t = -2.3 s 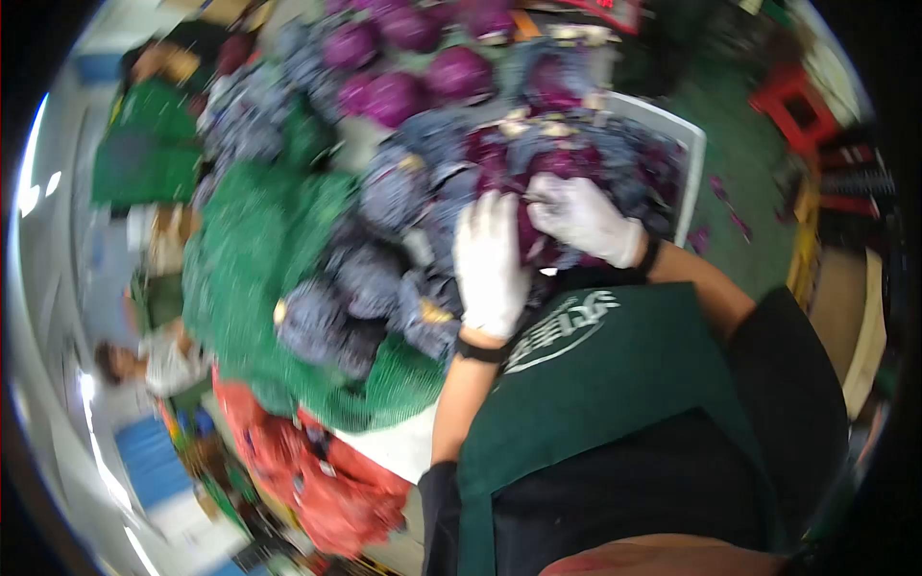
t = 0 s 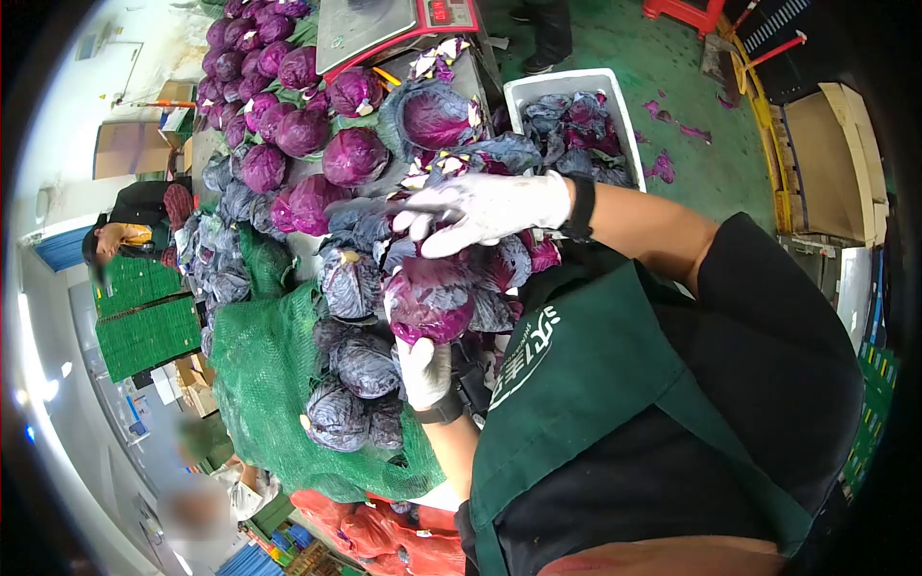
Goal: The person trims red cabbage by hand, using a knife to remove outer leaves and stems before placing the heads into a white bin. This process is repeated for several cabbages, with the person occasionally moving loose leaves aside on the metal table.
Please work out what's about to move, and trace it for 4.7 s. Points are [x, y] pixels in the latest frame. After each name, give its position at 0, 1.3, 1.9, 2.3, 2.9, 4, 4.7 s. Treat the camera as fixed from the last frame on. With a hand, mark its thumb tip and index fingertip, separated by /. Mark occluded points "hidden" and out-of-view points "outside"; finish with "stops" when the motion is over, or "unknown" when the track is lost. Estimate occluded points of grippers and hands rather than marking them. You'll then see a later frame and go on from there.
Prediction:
small trimmed red cabbage: [429, 300] [286, 180] stops
red cabbage head: [428, 372] [428, 372] [428, 372] [428, 372] [428, 372] [427, 326] [437, 321]
knife: hidden [418, 172] [423, 195] [467, 143] [534, 74] [430, 314] [430, 279]
bunch of loose cabbage leaves: [490, 262] [490, 262] [478, 250] [484, 248] [566, 153] stops
cupped blue-purple outer leaves: [432, 117] [432, 117] [418, 143] [433, 156] hidden hidden hidden
left hand: [427, 342]/[400, 293] [256, 241]/[270, 228] [474, 307]/[396, 259] [495, 271]/[455, 226] [453, 254]/[424, 216] [438, 327]/[391, 329] [425, 344]/[403, 342]
right hand: [438, 241]/[421, 233] [441, 194]/[432, 191] [429, 187]/[394, 172] [447, 196]/[423, 189] [567, 105]/[546, 94] [447, 297]/[455, 307] [470, 280]/[459, 277]

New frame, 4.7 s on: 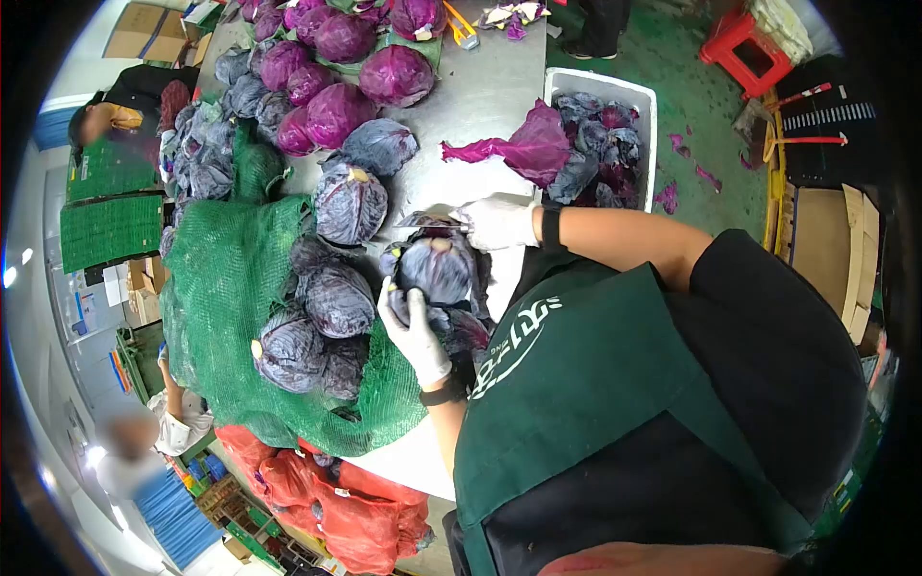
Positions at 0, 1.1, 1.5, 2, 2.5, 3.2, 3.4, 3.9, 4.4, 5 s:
red cabbage head: [436, 269] [453, 202] [448, 192] [445, 190] [454, 205] [488, 181] [490, 183] [473, 186] [454, 189] [481, 181]
knife: [435, 225] [503, 154] [442, 186] [431, 180] [475, 127] [463, 158] [471, 149] [472, 169] [523, 109] [482, 156]
left hand: [418, 291]/[390, 282] [467, 227]/[416, 197] [478, 210]/[408, 187] [469, 203]/[410, 181] [468, 245]/[416, 196] [505, 204]/[445, 157] [498, 215]/[451, 163] [489, 220]/[435, 160] [448, 186]/[408, 177] [486, 216]/[438, 158]
right hand: [478, 237]/[466, 231] [510, 173]/[482, 147] [492, 196]/[466, 172] [474, 184]/[460, 175] [488, 164]/[483, 172] [481, 185]/[479, 149] [491, 158]/[486, 145] [480, 196]/[481, 172] [546, 133]/[546, 121] [508, 191]/[481, 150]

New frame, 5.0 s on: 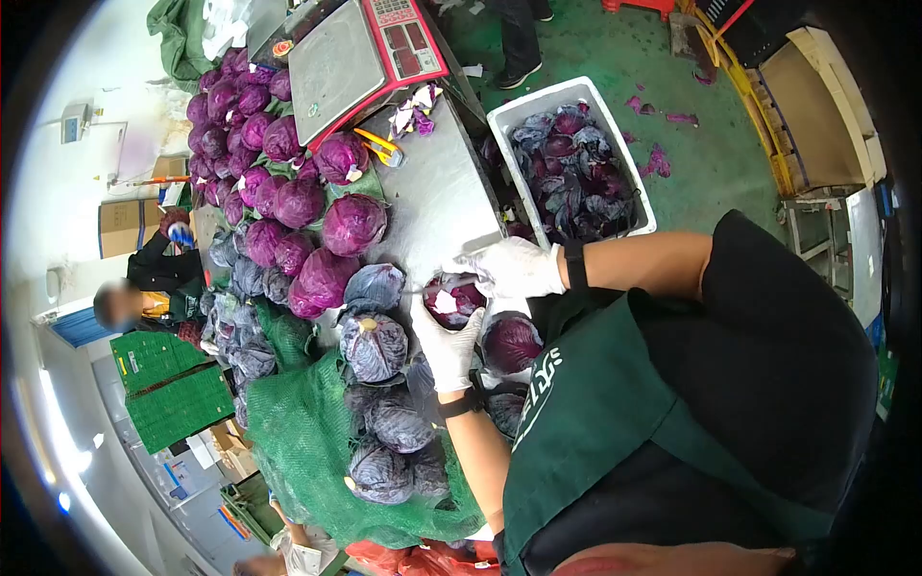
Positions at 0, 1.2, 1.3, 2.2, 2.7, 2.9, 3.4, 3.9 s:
red cabbage head: [454, 300] [462, 307] [464, 301] [466, 324] [458, 338] [452, 322] [456, 309] [465, 298]
knife: [449, 269] [461, 168] [474, 206] [433, 308] [438, 215] [433, 287] [468, 275] [452, 287]
left hand: [480, 314]/[417, 287] [487, 326]/[420, 300] [489, 319]/[424, 290] [492, 335]/[431, 305] [430, 374]/[425, 328] [412, 348]/[435, 308] [485, 306]/[419, 307] [498, 297]/[424, 294]
right hand: [486, 287]/[447, 263] [506, 175]/[489, 164] [499, 225]/[491, 223] [476, 313]/[465, 290] [467, 232]/[475, 227] [465, 335]/[438, 289] [475, 292]/[469, 277] [494, 281]/[473, 272]

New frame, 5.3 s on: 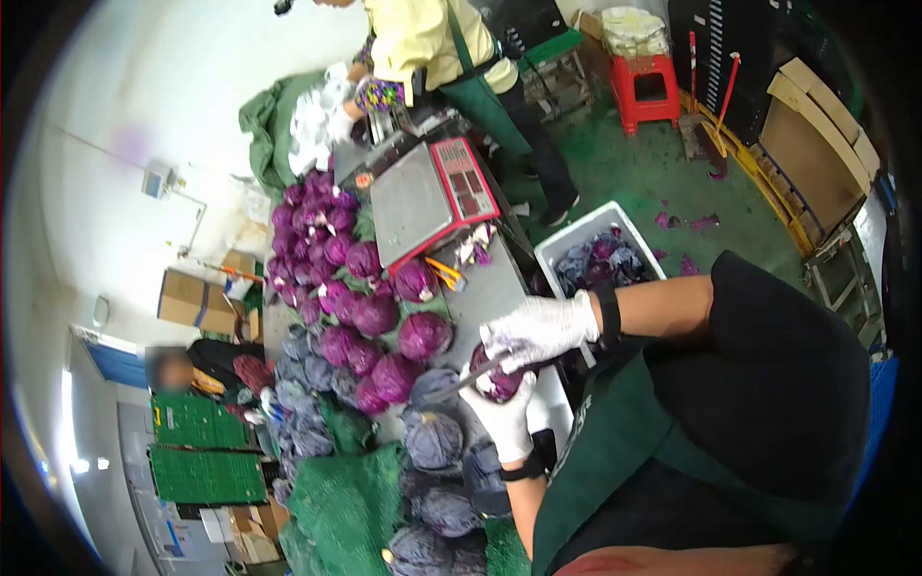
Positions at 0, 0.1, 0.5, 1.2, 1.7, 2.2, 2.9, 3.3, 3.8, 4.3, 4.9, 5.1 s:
red cabbage head: [497, 372] [505, 367] [495, 399] [531, 413] [528, 419] [499, 422] [497, 426] [475, 439] [494, 430] [518, 445] [468, 432] [463, 433]
knife: [475, 374] [481, 372] [507, 295] [504, 391] [492, 392] [489, 430] [472, 427] [499, 347] [460, 404] [464, 432] [438, 406] [434, 411]
left hand: [531, 376]/[471, 364] [538, 372]/[479, 360] [497, 423]/[471, 396] [558, 428]/[501, 388] [560, 439]/[497, 400] [502, 449]/[471, 411] [490, 442]/[467, 419] [440, 467]/[467, 425] [521, 447]/[450, 422] [484, 463]/[485, 420] [444, 446]/[463, 413] [442, 444]/[461, 413]
right hand: [505, 373]/[493, 348] [511, 369]/[499, 347] [541, 278]/[553, 278] [536, 390]/[538, 368] [537, 376]/[537, 365] [530, 423]/[504, 406] [511, 419]/[500, 402] [532, 354]/[530, 344] [503, 414]/[477, 393] [496, 426]/[497, 412] [482, 425]/[451, 404] [481, 441]/[439, 410]

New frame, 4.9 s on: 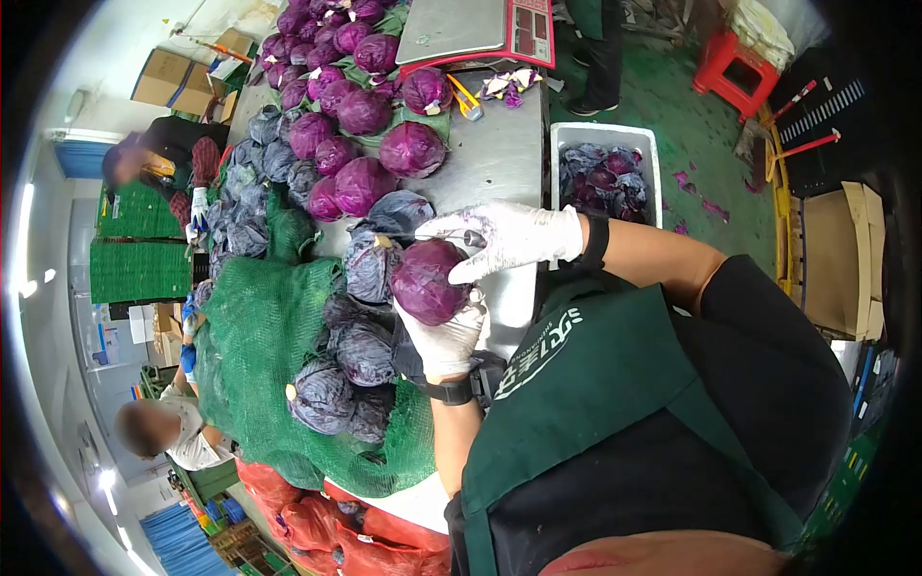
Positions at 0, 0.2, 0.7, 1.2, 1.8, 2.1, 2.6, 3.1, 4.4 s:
red cabbage head: [431, 281] [423, 279] [414, 273] [434, 255] [472, 237] [480, 231] [487, 228] [472, 246] [450, 268]
knife: [411, 236] [402, 241] [391, 208] [486, 247] [487, 219] [477, 227] [475, 210] [554, 150] [539, 176]
left hand: [395, 286]/[431, 255] [392, 283]/[427, 253] [397, 283]/[440, 252] [454, 274]/[390, 243] [499, 252]/[443, 225] [503, 249]/[449, 218] [514, 242]/[457, 213] [508, 268]/[436, 228] [434, 304]/[420, 253]
right hand: [454, 280]/[425, 240] [445, 299]/[407, 241] [401, 229]/[396, 236] [427, 218]/[432, 241] [510, 247]/[491, 225] [515, 247]/[491, 203] [514, 224]/[502, 213] [566, 190]/[561, 191] [570, 201]/[573, 180]

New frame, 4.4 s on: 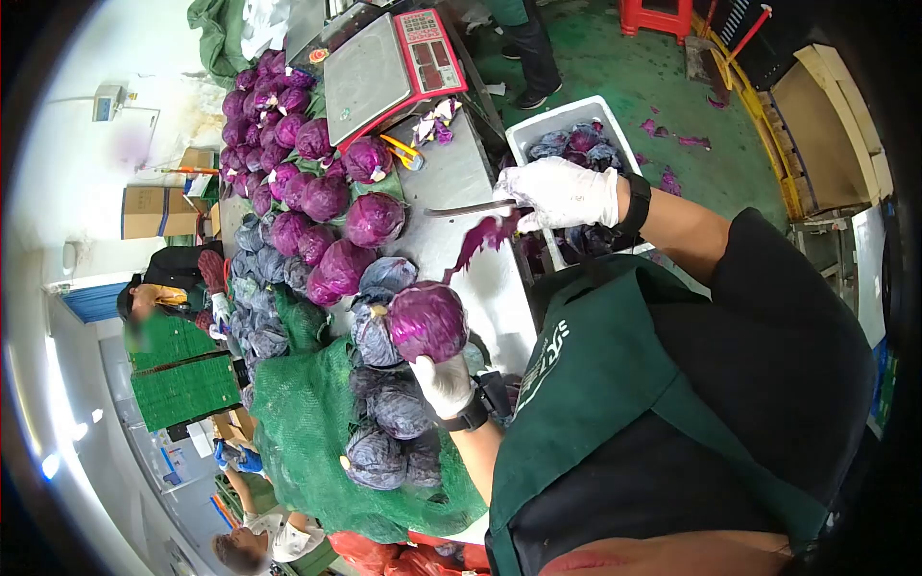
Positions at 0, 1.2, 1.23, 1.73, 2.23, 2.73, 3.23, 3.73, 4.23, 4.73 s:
red cabbage head: [428, 321] [420, 341] [419, 341] [449, 336] [436, 317] [442, 315] [418, 293] [413, 243] [411, 272] [417, 288]
knife: [475, 209] [468, 184] [453, 188] [392, 278] [394, 253] [412, 242] [401, 244] [476, 246] [464, 269] [480, 285]
left hand: [420, 359]/[402, 315] [418, 392]/[384, 321] [418, 391]/[386, 319] [396, 365]/[409, 307] [432, 322]/[410, 290] [407, 325]/[428, 285] [399, 325]/[407, 284] [411, 322]/[380, 300] [375, 270]/[379, 250] [374, 290]/[386, 272]
right hand: [513, 219]/[508, 198] [486, 214]/[489, 201] [483, 218]/[481, 197] [451, 322]/[442, 291] [451, 284]/[424, 273] [469, 279]/[449, 278] [448, 288]/[410, 239] [426, 197]/[415, 239] [404, 233]/[432, 278] [419, 253]/[443, 292]

